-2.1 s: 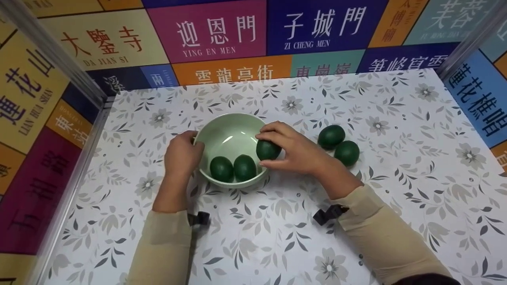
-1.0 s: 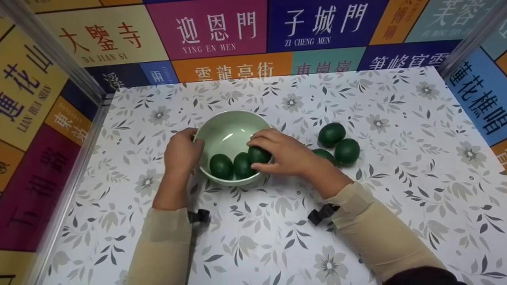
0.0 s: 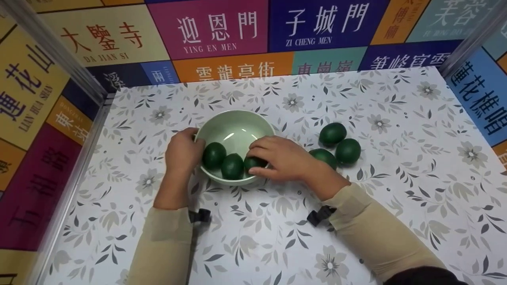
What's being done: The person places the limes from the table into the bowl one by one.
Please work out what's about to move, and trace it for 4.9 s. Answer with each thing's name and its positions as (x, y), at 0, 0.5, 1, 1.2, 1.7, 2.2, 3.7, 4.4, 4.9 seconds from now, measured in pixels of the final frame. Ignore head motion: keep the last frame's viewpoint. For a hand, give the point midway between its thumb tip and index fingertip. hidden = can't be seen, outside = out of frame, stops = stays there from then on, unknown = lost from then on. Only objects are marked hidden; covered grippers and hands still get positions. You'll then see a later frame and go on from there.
right hand: (255, 160) (255, 163) (255, 161) (256, 161) (257, 161) (260, 160) (288, 151) (311, 147) (326, 145)

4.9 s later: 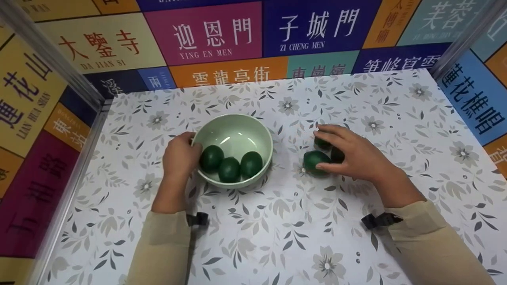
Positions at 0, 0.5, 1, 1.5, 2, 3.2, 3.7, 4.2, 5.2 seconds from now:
right hand: (321, 147) (330, 144) (337, 141) (341, 143) (341, 146) (341, 150) stops

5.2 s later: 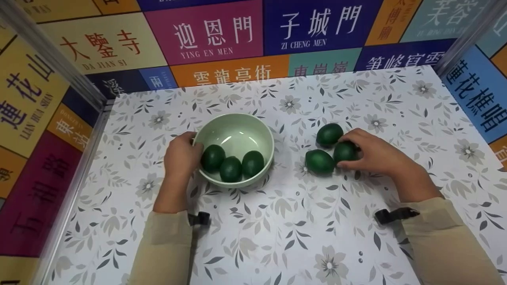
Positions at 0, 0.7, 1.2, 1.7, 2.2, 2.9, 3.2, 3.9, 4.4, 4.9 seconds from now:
dark green lime: (345, 152) (345, 152) (347, 153) (346, 153) (347, 152) (342, 150) (340, 148) (328, 143) (321, 142) (311, 141)
right hand: (343, 150) (343, 151) (344, 151) (344, 150) (344, 149) (340, 147) (337, 145) (327, 142) (319, 140) (309, 138)

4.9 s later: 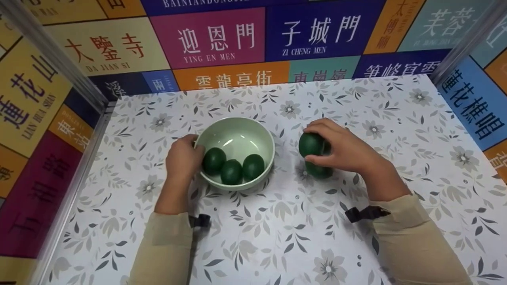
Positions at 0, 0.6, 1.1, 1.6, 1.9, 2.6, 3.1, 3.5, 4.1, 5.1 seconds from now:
dark green lime: (311, 145) (298, 143) (287, 143) (280, 144) (275, 147) (267, 148) (261, 151) (259, 151) (258, 153) (255, 155)
right hand: (309, 142) (297, 140) (285, 140) (278, 141) (274, 143) (265, 145) (261, 148) (259, 149) (259, 152) (259, 161)

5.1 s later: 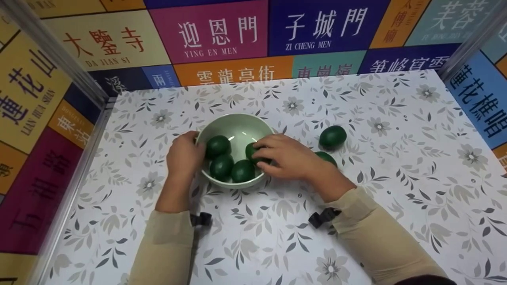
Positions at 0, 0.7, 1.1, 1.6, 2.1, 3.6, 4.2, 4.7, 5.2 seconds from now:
right hand: (261, 158) (262, 158) (262, 158) (267, 156) (278, 148) (316, 117) (327, 114) (330, 120) (328, 127)

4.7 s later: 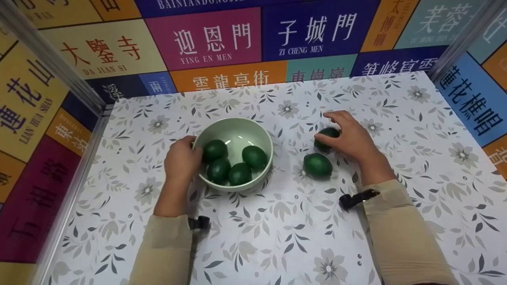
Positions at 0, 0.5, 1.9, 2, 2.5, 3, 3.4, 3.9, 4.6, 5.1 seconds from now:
dark green lime: (326, 139) (327, 139) (326, 139) (326, 139) (327, 139) (328, 138) (328, 137) (328, 135) (324, 133) (311, 133)
right hand: (324, 122) (323, 129) (322, 135) (322, 135) (324, 135) (324, 134) (325, 133) (325, 132) (320, 128) (308, 128)

